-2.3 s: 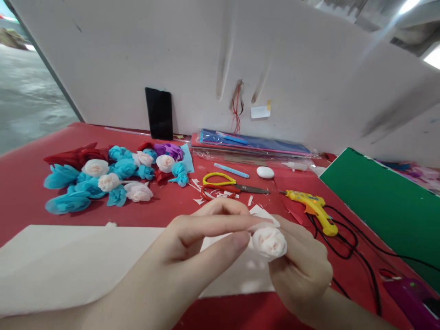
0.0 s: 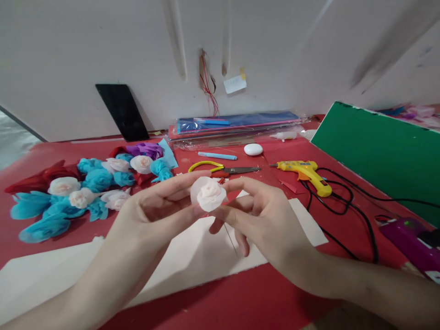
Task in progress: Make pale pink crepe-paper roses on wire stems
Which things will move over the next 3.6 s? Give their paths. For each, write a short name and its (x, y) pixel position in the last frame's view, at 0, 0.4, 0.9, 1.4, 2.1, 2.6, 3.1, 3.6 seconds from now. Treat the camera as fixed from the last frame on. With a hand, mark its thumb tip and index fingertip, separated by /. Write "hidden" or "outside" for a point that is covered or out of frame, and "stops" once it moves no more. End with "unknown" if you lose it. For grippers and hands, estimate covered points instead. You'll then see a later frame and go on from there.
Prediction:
pale pink crepe-paper rose on wire stem: (209, 194) (215, 191) (208, 203) (208, 209) (208, 214) (203, 213) (204, 214) (205, 219)
left hand: (216, 194)/(208, 176) (208, 197)/(203, 175) (216, 204)/(210, 182) (212, 214)/(210, 183) unknown
right hand: (190, 217)/(211, 202) (212, 207)/(222, 209) (212, 221)/(221, 229) (197, 235)/(223, 238) (191, 236)/(216, 243) (190, 255)/(207, 239) (212, 223)/(222, 269) (212, 227)/(208, 263)

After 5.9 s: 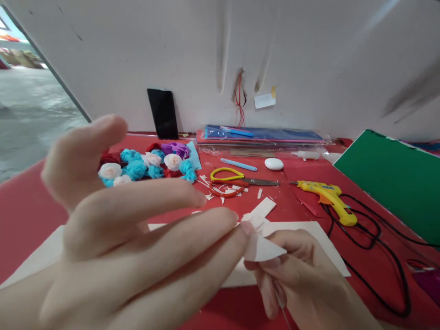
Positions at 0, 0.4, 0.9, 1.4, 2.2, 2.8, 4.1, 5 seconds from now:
pale pink crepe-paper rose on wire stem: (256, 237) (254, 234) (250, 235) (250, 240) (256, 250) (256, 249) (273, 222) (296, 282)
right hand: (248, 247)/(249, 275) (248, 249)/(253, 294) (238, 267)/(264, 310) (238, 260)/(248, 299) (254, 265)/(245, 287) (253, 256)/(248, 273) (278, 247)/(262, 276) (298, 244)/(266, 240)

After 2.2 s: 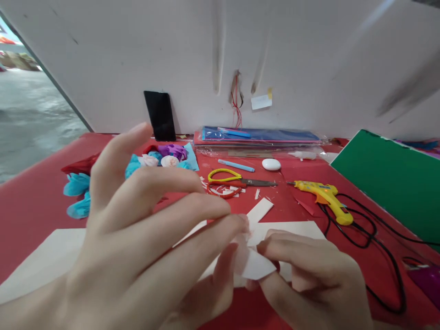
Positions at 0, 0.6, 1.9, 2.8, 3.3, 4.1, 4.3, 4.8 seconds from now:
pale pink crepe-paper rose on wire stem: (247, 250) (248, 250) (266, 222) (285, 281) (265, 254) (246, 234) (247, 227) (257, 211)
right hand: (247, 265)/(237, 288) (246, 257)/(240, 274) (271, 248)/(254, 277) (287, 244)/(259, 241) (269, 226)/(257, 236) (270, 229)/(280, 282) (264, 225)/(264, 263) (269, 232)/(257, 251)

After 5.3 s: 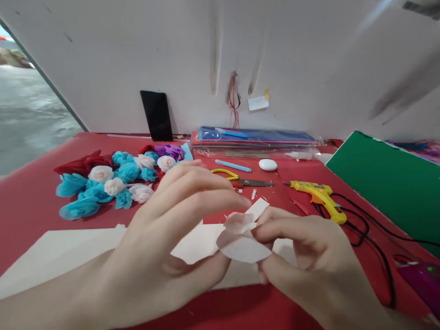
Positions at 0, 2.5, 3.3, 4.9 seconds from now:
pale pink crepe-paper rose on wire stem: (241, 234) (228, 250) (224, 253) (227, 287)
left hand: (211, 223)/(244, 213) (223, 235)/(240, 249) (216, 237)/(235, 254) unknown
right hand: (260, 253)/(250, 265) (260, 241)/(238, 275) (274, 265)/(228, 266) (241, 280)/(238, 292)

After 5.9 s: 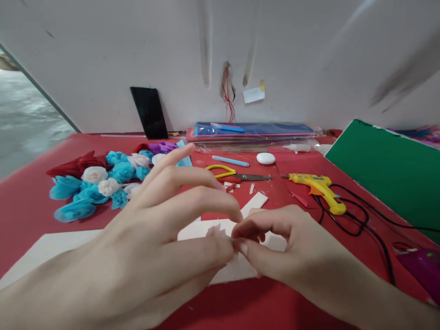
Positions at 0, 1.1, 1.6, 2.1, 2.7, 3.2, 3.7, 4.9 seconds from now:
pale pink crepe-paper rose on wire stem: (220, 237) (218, 238) (222, 235) (225, 230) (222, 235) (227, 229) (219, 229) (227, 275)
left hand: (206, 230)/(221, 256) (212, 225)/(225, 231) (223, 233)/(230, 220) (213, 222)/(225, 220) (231, 230)/(238, 221) (218, 215)/(231, 216) (209, 229)/(223, 234) (235, 243)/(232, 264)
right hand: (238, 251)/(230, 268) (204, 229)/(201, 239) (234, 239)/(224, 258) (243, 234)/(228, 248) (245, 239)/(238, 251) (257, 240)/(232, 247) (242, 230)/(232, 248) (227, 268)/(231, 288)

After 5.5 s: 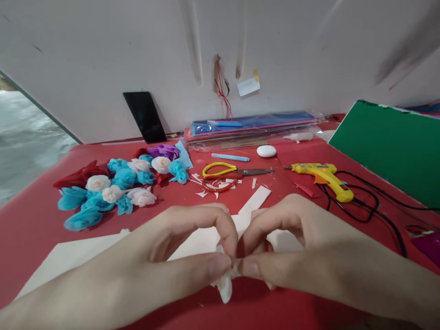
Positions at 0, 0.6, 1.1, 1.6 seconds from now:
pale pink crepe-paper rose on wire stem: (224, 278) (222, 276) (227, 247) (238, 263)
left hand: (237, 266)/(222, 273) (238, 262)/(221, 277) (220, 204)/(234, 223) (230, 227)/(250, 251)
right hand: (231, 264)/(236, 298) (224, 298)/(238, 287) (224, 239)/(220, 250) (239, 254)/(227, 261)

